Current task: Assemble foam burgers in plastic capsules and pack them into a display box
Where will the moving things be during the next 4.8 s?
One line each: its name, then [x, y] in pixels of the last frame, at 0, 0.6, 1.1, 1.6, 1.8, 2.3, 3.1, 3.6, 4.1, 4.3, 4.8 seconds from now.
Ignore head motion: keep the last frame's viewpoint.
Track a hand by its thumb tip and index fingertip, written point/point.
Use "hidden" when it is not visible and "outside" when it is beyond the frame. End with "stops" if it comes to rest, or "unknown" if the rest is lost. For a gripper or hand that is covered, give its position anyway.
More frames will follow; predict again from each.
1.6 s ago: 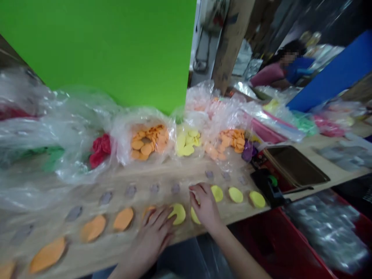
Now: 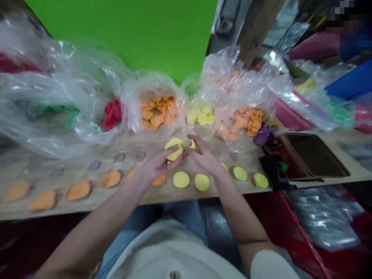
bunch of yellow foam discs: [174, 149] [139, 166] [133, 176] [121, 184] [142, 198] [113, 176] hidden outside [96, 186] [60, 196] [93, 211]
yellow foam disc: [192, 144] [158, 166] [155, 175] [155, 183] [154, 177] [159, 177] stops
yellow foam disc: hidden hidden hidden hidden hidden hidden hidden hidden hidden [141, 164] [126, 181]
left hand: [179, 147]/[182, 148] [145, 168]/[147, 163] [142, 183]/[142, 176] [130, 187]/[132, 183] [142, 203]/[152, 186] [120, 177]/[124, 172] unknown
right hand: [187, 151]/[186, 139] [158, 161]/[151, 159] [159, 169]/[155, 163] [152, 177]/[149, 174] [155, 173]/[153, 169] [156, 159]/[154, 159] outside [35, 277]/[36, 270] [110, 177]/[116, 177] [143, 163]/[146, 161] [130, 178]/[130, 174]

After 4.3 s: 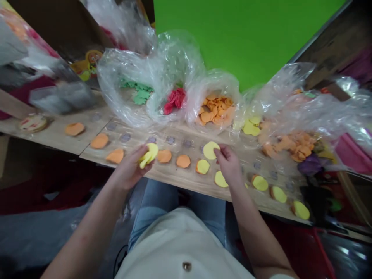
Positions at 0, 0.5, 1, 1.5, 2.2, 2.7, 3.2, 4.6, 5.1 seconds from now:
bunch of yellow foam discs: [149, 154] [163, 176] [168, 167] [154, 162] [142, 164] [133, 166] [139, 158] hidden [143, 156]
yellow foam disc: [211, 150] [183, 160] [186, 159] stops
left hand: [150, 148]/[155, 147] [169, 175]/[170, 161] [172, 164]/[175, 156] [147, 158]/[150, 148] [152, 166]/[161, 157] [129, 159]/[132, 154] [129, 156]/[130, 149] [245, 126]/[243, 123] unknown
right hand: [213, 150]/[211, 149] [185, 159]/[184, 155] [181, 161]/[179, 157] [158, 155]/[157, 155] [167, 155]/[166, 150] [159, 165]/[159, 152] [142, 154]/[139, 149] [247, 125]/[249, 124] unknown

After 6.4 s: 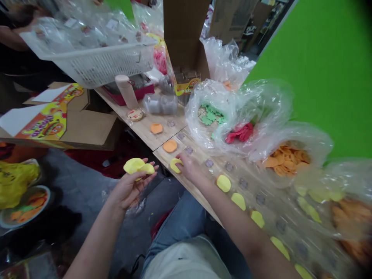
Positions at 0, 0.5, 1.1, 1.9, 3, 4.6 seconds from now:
bunch of yellow foam discs: [138, 166] [149, 157] [152, 134] [139, 136] [175, 134] hidden
yellow foam disc: hidden hidden hidden [154, 144] [157, 125] [157, 125]
left hand: [147, 174]/[146, 160] [156, 157]/[161, 156] [161, 138]/[157, 139] [136, 132]/[142, 128] [189, 139]/[192, 131] unknown
right hand: [177, 163]/[176, 159] [160, 161]/[161, 160] [173, 144]/[171, 143] [154, 135]/[156, 136] [184, 134]/[174, 137] [259, 137]/[252, 133]

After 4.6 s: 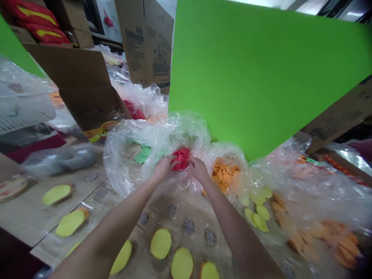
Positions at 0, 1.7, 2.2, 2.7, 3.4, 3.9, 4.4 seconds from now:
bunch of red foam slices: [181, 159] [180, 161] [186, 186] outside outside outside outside
right hand: [192, 165]/[186, 162] [186, 156]/[184, 155] [188, 200]/[196, 171] outside/[294, 276] outside outside outside

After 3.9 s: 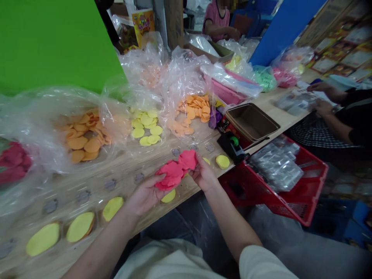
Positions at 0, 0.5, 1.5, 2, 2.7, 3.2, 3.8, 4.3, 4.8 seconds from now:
bunch of red foam slices: [173, 173] [178, 182] [219, 162] [221, 165] [188, 171] [186, 171] [181, 164] [192, 181] [193, 170]
red foam slice: hidden hidden hidden hidden hidden hidden [215, 160] [202, 160] [204, 162]
left hand: [166, 177]/[170, 164] [182, 169]/[186, 171] [222, 167]/[225, 161] [224, 167]/[224, 162] [186, 166]/[191, 163] [185, 167]/[186, 163] [180, 162]/[182, 161] [195, 177]/[196, 162] [197, 166]/[197, 160]
right hand: [197, 153]/[190, 155] [192, 183]/[186, 171] [231, 157]/[230, 153] [224, 169]/[226, 160] [220, 165]/[223, 157] [198, 166]/[195, 168] [220, 157]/[218, 156] [206, 158]/[203, 156] [208, 169]/[209, 160]

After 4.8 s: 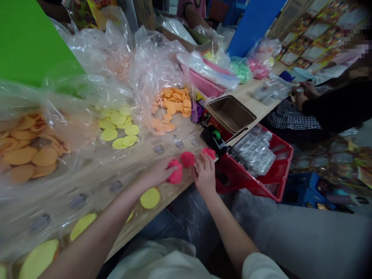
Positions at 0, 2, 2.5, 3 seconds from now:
bunch of red foam slices: [175, 171] hidden [146, 200] hidden
left hand: [179, 166]/[179, 160] [157, 189]/[163, 172] [140, 193]/[147, 180] [127, 219]/[134, 203]
right hand: [191, 168]/[193, 158] [168, 177]/[167, 163] [156, 186]/[154, 181] [151, 196]/[148, 191]

